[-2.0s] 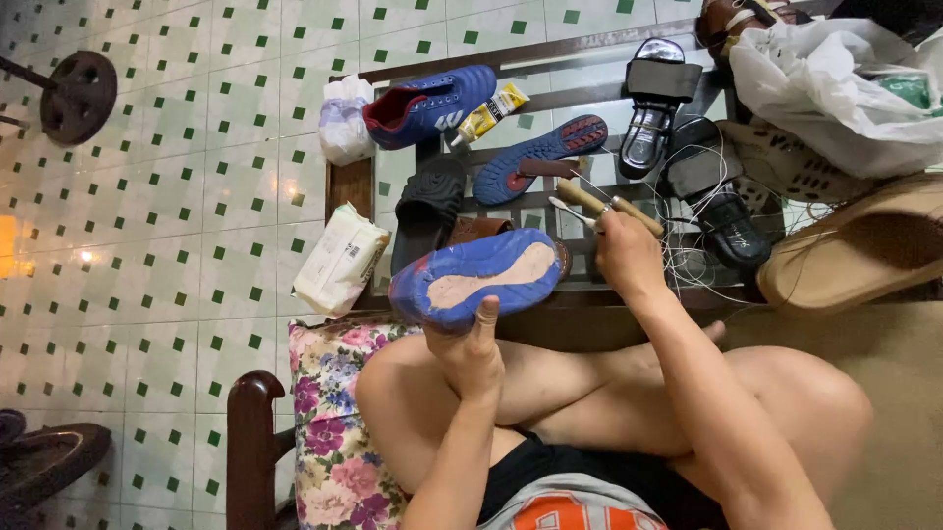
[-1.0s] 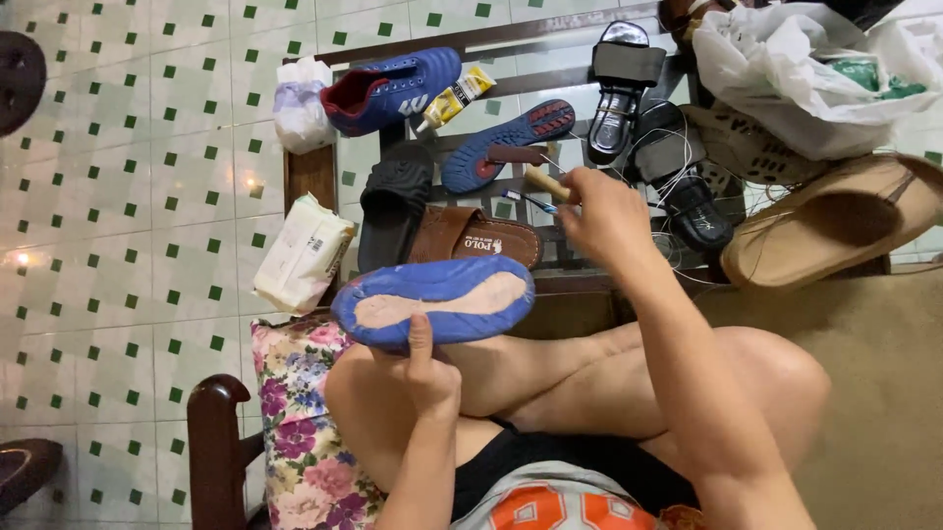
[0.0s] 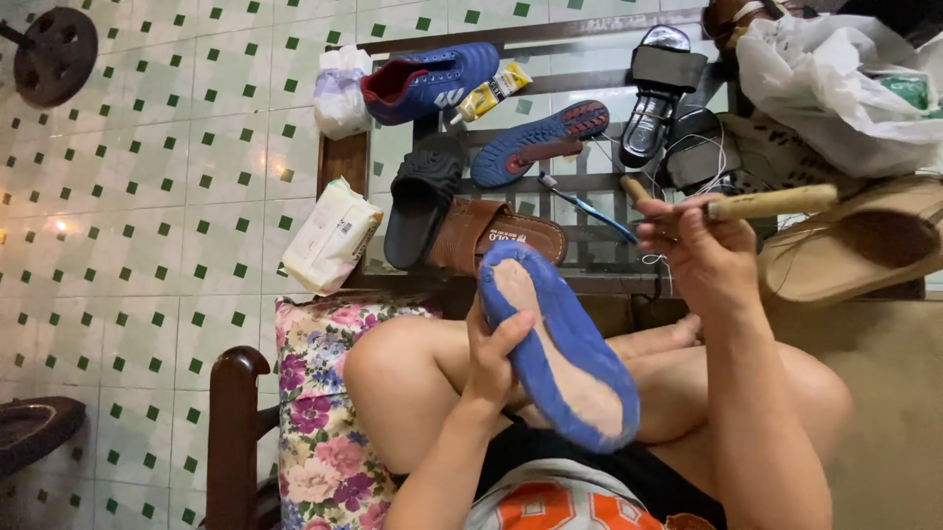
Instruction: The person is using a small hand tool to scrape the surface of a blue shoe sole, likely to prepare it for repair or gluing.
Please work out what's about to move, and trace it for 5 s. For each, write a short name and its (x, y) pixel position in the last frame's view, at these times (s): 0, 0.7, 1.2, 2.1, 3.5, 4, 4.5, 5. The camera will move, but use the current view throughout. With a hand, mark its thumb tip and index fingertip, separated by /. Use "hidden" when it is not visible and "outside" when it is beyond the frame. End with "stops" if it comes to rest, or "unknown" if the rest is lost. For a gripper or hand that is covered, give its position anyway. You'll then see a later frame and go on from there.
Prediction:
blue shoe with exposed beige underside: (557, 347) (553, 378) (559, 349) (571, 303) (588, 443) (588, 448) (593, 435) (598, 422)
scraper tool with long wooden handle: (744, 208) (709, 252) (725, 235) (689, 230) (762, 443) (771, 439) (775, 421) (780, 406)
left hand: (533, 310)/(515, 271) (523, 308)/(550, 252) (518, 293)/(568, 239) (541, 251)/(569, 210) (577, 409)/(600, 356) (574, 415)/(604, 363) (578, 403)/(614, 358) (588, 395)/(621, 347)
right hand: (697, 213)/(689, 212) (680, 260)/(669, 260) (678, 230)/(665, 243) (644, 224)/(645, 220) (679, 421)/(685, 407) (690, 427)/(690, 416) (695, 424)/(694, 412) (703, 414)/(706, 401)

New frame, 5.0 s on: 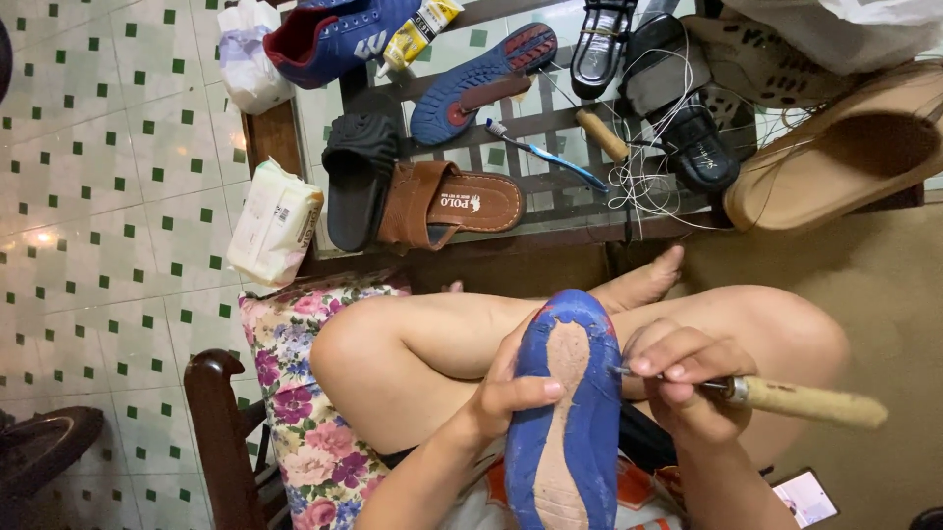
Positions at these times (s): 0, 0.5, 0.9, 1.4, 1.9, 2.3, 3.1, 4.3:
blue shoe with exposed beige underside: (564, 412) (566, 406) (568, 398) (566, 394) (562, 384) (562, 375) (558, 356) (584, 432)
scraper tool with long wooden handle: (750, 392) (748, 384) (752, 395) (747, 400) (734, 397) (736, 407) (729, 401) (847, 316)
left hand: (549, 388)/(586, 323) (552, 395)/(581, 322) (559, 371)/(574, 304) (553, 355)/(569, 305) (548, 347)/(566, 293) (547, 334)/(563, 292) (547, 299)/(564, 264) (672, 253)/(676, 298)
right hand: (674, 394)/(675, 379) (673, 373)/(673, 357) (665, 390)/(662, 382) (656, 393)/(658, 390) (654, 391)/(654, 384) (641, 418)/(645, 416) (648, 416)/(646, 418) (784, 315)/(770, 322)

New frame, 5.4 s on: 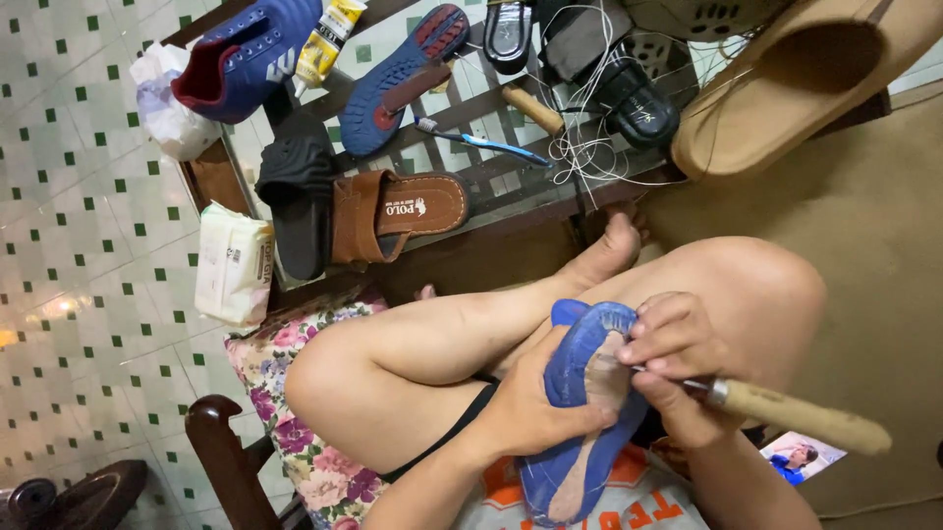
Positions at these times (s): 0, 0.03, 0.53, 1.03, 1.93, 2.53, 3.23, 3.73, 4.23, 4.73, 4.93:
blue shoe with exposed beige underside: (585, 415) (583, 415) (581, 411) (568, 409) (558, 412) (555, 410) (563, 418) (568, 415) (572, 409) (582, 390) (577, 394)
scraper tool with long wooden handle: (748, 400) (740, 405) (715, 425) (704, 431) (687, 414) (683, 410) (694, 409) (695, 401) (725, 409) (798, 399) (775, 400)
left hand: (603, 421)/(605, 336) (601, 419)/(606, 335) (606, 409)/(608, 330) (593, 408)/(603, 321) (581, 407)/(592, 320) (576, 403)/(584, 341) (583, 413)/(595, 332) (591, 406)/(598, 325) (588, 414)/(592, 337) (591, 394)/(590, 319) (577, 389)/(589, 325)
right hand: (642, 379)/(656, 372) (633, 384)/(648, 379) (611, 396)/(622, 389) (602, 406)/(616, 406) (604, 390)/(612, 386) (593, 396)/(600, 395) (602, 390)/(612, 388) (606, 379)/(619, 377) (647, 362)/(667, 362) (717, 369)/(733, 357) (692, 390)/(690, 370)

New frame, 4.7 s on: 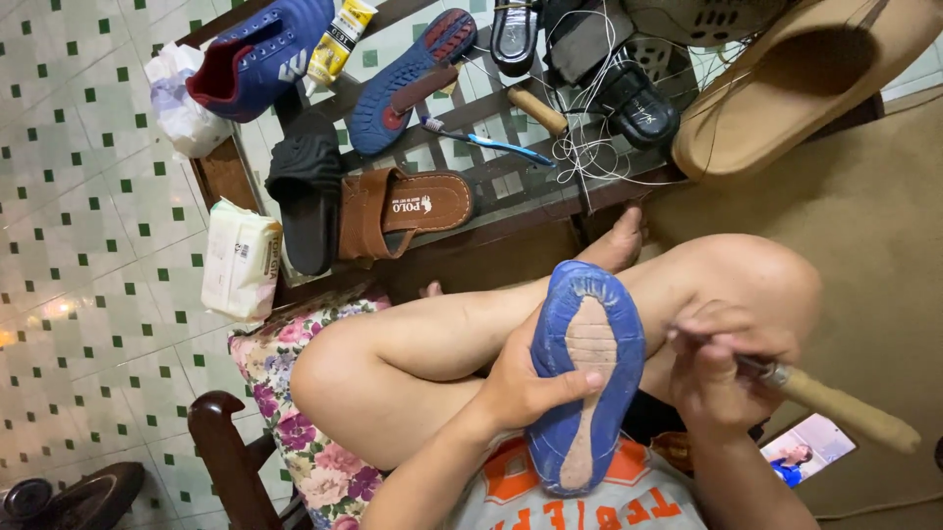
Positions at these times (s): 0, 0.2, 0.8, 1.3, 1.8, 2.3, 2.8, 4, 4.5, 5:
blue shoe with exposed beige underside: (584, 378) (579, 383) (569, 366) (559, 359) (557, 349) (550, 341) (542, 339) (545, 349) stops
scraper tool with long wooden handle: (793, 384) (770, 384) (740, 393) (731, 415) (731, 411) (736, 409) (719, 411) (724, 406) stops
left hand: (592, 381)/(592, 310) (579, 377)/(591, 317) (558, 349)/(576, 307) (550, 335)/(564, 303) (549, 323)/(563, 296) (541, 317)/(550, 288) (534, 317)/(543, 283) (536, 326)/(551, 300) stops
right hand: (715, 356)/(731, 345) (691, 376)/(689, 356) (664, 388)/(662, 380) (650, 397)/(649, 388) (647, 385)/(644, 379) (645, 410)/(646, 408) (623, 418)/(633, 419) (644, 379)/(645, 368) (648, 384)/(651, 373) (639, 395)/(638, 384)

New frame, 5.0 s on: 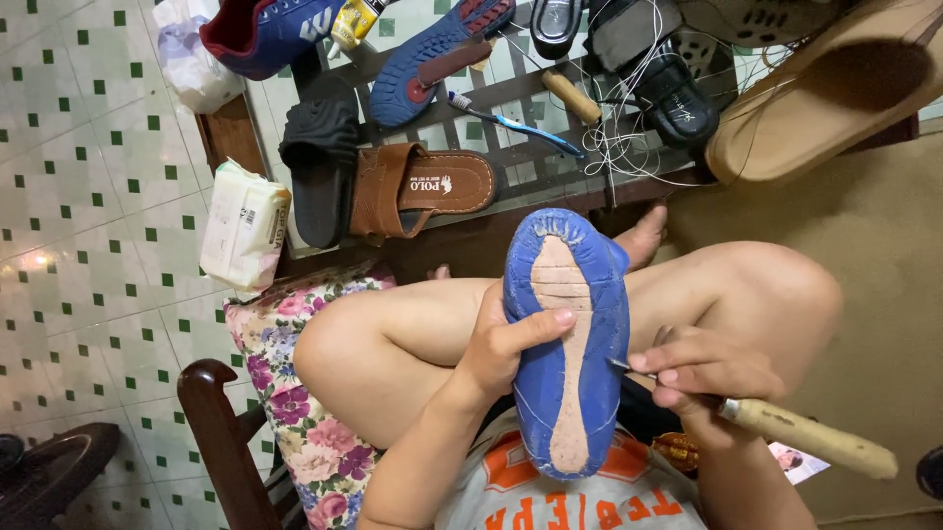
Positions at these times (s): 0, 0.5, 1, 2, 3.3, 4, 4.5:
blue shoe with exposed beige underside: (567, 344) (567, 346) (566, 345) (571, 368) outside outside outside
scraper tool with long wooden handle: (753, 415) (759, 405) (760, 391) (766, 402) outside outside outside
left hand: (559, 320)/(575, 294) (559, 320)/(574, 293) (574, 315)/(568, 287) (580, 337)/(573, 303) outside outside outside
right hand: (659, 395)/(660, 383) (672, 385)/(675, 376) (676, 385)/(668, 375) (694, 397)/(685, 382) outside outside outside

